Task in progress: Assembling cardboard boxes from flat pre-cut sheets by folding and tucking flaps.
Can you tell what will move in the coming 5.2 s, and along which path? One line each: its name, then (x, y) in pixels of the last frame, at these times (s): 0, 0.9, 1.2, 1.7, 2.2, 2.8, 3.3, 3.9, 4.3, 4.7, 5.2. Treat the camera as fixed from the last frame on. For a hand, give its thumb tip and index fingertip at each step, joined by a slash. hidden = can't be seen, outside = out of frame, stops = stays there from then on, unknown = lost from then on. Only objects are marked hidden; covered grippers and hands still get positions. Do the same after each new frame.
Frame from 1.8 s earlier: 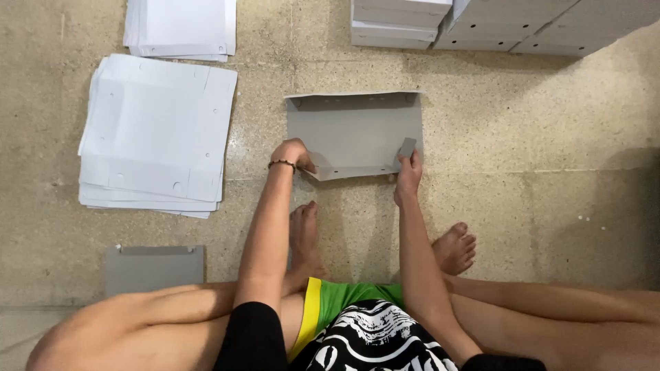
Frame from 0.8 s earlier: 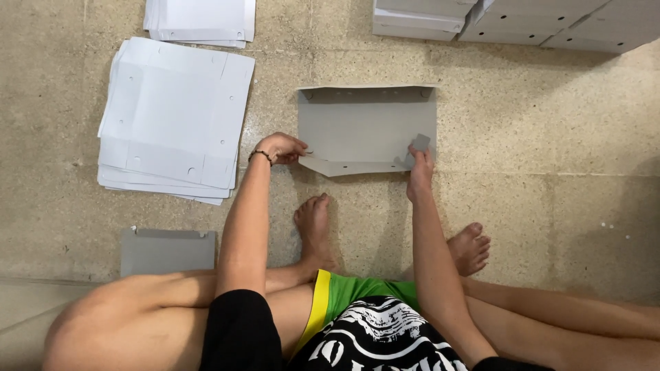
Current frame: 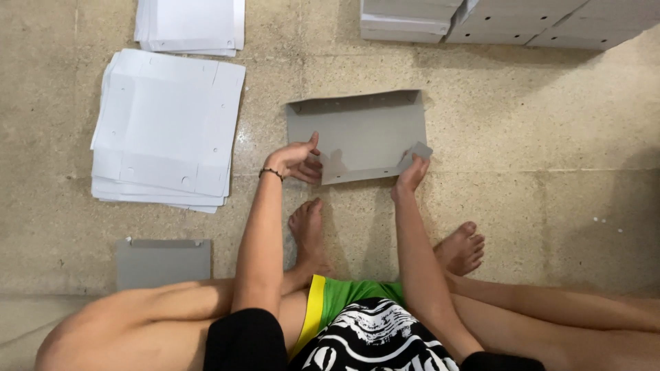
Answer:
grey and white cardboard box blank: (357, 135) (387, 109) (382, 109) (379, 115) (377, 112) (384, 99) (394, 93) (396, 95) (398, 95) (392, 96) (393, 92)
left hand: (320, 132)/(318, 154) (351, 146)/(347, 136) (351, 146)/(349, 138) (346, 147)/(347, 149) (342, 113)/(317, 108) (433, 116)/(417, 118) (425, 111)/(415, 116) (435, 119)/(419, 125) (419, 118)/(411, 131) (406, 116)/(403, 129) (416, 108)/(410, 115)
right hand: (415, 149)/(420, 149) (390, 143)/(423, 131) (399, 147)/(412, 130) (398, 152)/(399, 149) (418, 138)/(418, 142) (426, 130)/(418, 141) (426, 138)/(417, 142) (418, 141)/(414, 144) (421, 136)/(422, 126) (416, 136)/(418, 127) (422, 126)/(418, 122)

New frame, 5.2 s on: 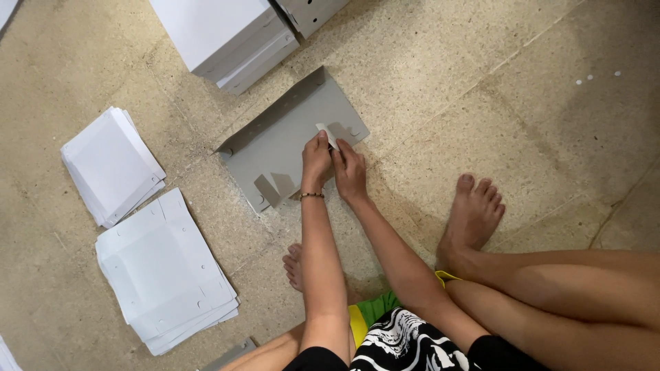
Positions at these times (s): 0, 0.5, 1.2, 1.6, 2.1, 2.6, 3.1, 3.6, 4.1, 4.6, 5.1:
grey and white cardboard box blank: (291, 139) (293, 139) (294, 138) (289, 139) (287, 140) (287, 139) (285, 139) (284, 139) (280, 143) (278, 148) (275, 149)
left hand: (322, 133)/(327, 135) (321, 132)/(328, 134) (329, 130)/(331, 133) (331, 131)/(333, 138) (332, 132)/(336, 146) (332, 132)/(336, 147) (332, 133)/(335, 148) (330, 132)/(334, 145) (339, 133)/(328, 138) (329, 143)/(326, 142) (330, 144)/(326, 144)
right hand: (334, 149)/(335, 140) (334, 151)/(336, 142) (359, 133)/(363, 131) (346, 142)/(348, 143) (344, 141)/(346, 143) (343, 141)/(346, 144) (342, 143)/(346, 142) (339, 142)/(344, 139) (348, 143)/(340, 143) (342, 146)/(334, 146) (346, 147)/(336, 147)

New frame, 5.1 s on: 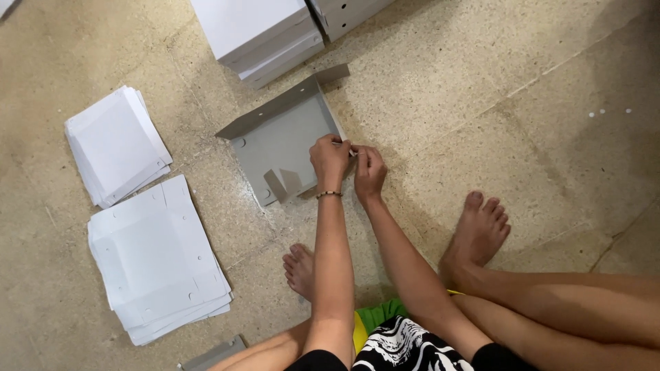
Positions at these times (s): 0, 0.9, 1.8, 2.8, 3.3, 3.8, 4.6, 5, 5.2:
grey and white cardboard box blank: (289, 141) (286, 138) (286, 139) (287, 149) (282, 137) (279, 135) stops
left hand: (344, 143)/(340, 143) (345, 141)/(339, 140) (343, 140)/(338, 136) (275, 196)/(268, 195) (287, 184)/(286, 180) (288, 184)/(285, 179) (287, 183)/(285, 181) (283, 186)/(280, 184) (283, 186)/(280, 183)
right hand: (361, 149)/(350, 148) (362, 149)/(350, 150) (360, 149)/(351, 148) (280, 210)/(275, 201) (290, 183)/(286, 181) (293, 180)/(289, 177) (294, 178)/(291, 175) (289, 180)/(286, 177) (288, 181)/(285, 178)

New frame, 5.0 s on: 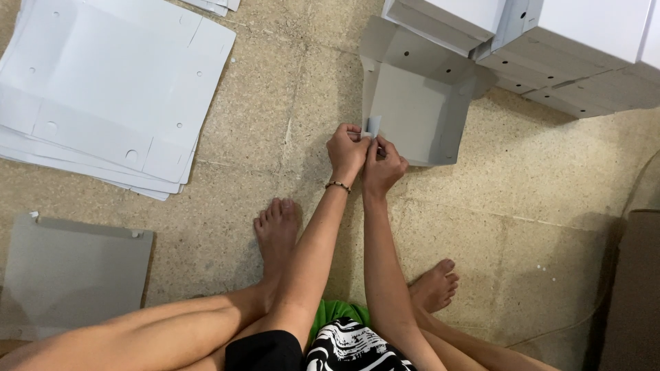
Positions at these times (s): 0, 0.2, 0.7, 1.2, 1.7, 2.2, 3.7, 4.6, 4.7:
grey and white cardboard box blank: (415, 103) (416, 103) (415, 106) (411, 106) (419, 104) (420, 106) (472, 170) stops
left hand: (367, 140)/(360, 134) (367, 140)/(360, 133) (367, 140)/(358, 134) (360, 139)/(350, 130) (370, 140)/(357, 131) (368, 142)/(357, 131) (413, 181)/(408, 171) stops
right hand: (376, 141)/(377, 137) (375, 140)/(376, 136) (372, 147)/(374, 139) (375, 146)/(375, 140) (379, 144)/(380, 137) (377, 146)/(377, 137) (416, 191)/(421, 179) (422, 194)/(426, 183) (423, 193)/(427, 183)

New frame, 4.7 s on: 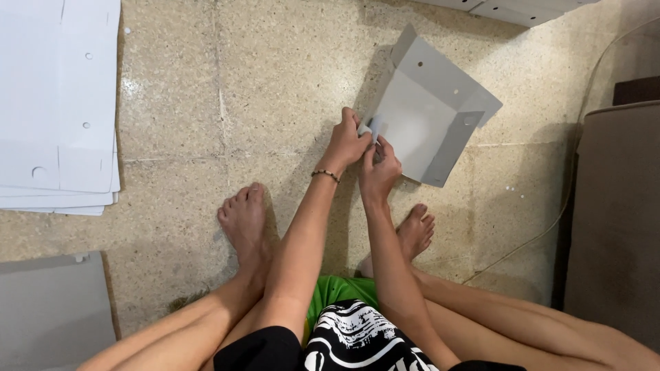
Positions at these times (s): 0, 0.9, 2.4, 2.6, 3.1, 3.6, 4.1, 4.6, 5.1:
grey and white cardboard box blank: (425, 114) (424, 116) (422, 115) (421, 114) (419, 112) (418, 111) (416, 111) (407, 111) (437, 113)
left hand: (367, 134)/(357, 125) (366, 136)/(356, 128) (364, 136)/(355, 129) (363, 137)/(354, 132) (362, 137)/(351, 135) (361, 137)/(350, 133) (359, 135)/(350, 134) (353, 144)/(342, 132) (412, 156)/(416, 135)
right hand: (375, 148)/(378, 136) (374, 151)/(377, 139) (370, 151)/(372, 138) (369, 150)/(371, 138) (369, 148)/(369, 134) (367, 148)/(369, 137) (365, 146)/(366, 135) (362, 154)/(362, 145) (430, 151)/(422, 145)

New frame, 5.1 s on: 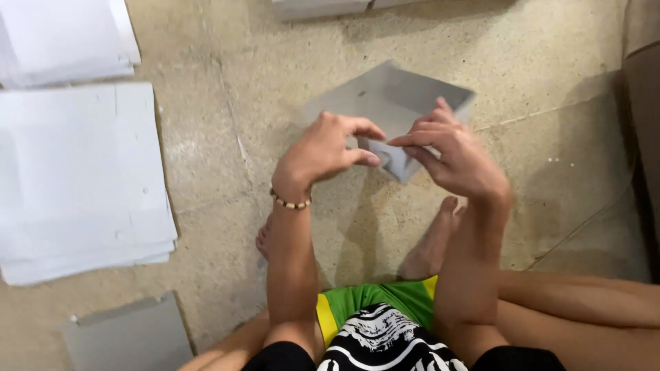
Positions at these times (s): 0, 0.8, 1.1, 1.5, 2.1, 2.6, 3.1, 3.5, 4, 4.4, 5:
grey and white cardboard box blank: (397, 113) (390, 71) (383, 79) (373, 75) (387, 70) (374, 65) (374, 71) (363, 74) (365, 69) (361, 73) (370, 60)
left hand: (378, 162)/(380, 139) (400, 80)/(397, 78) (395, 97)/(386, 82) (396, 104)/(400, 94) (408, 102)/(400, 91) (398, 97)/(390, 89) (393, 109)/(393, 102) (389, 104)/(396, 104) (397, 104)/(401, 110) (395, 107)/(398, 109) (392, 98)/(393, 95)
right hand: (407, 149)/(398, 145) (417, 103)/(422, 98) (421, 101)/(419, 107) (421, 100)/(420, 99) (417, 100)/(420, 101) (400, 105)/(403, 99) (406, 105)/(406, 102) (405, 103)/(405, 101) (406, 105)/(407, 99) stops

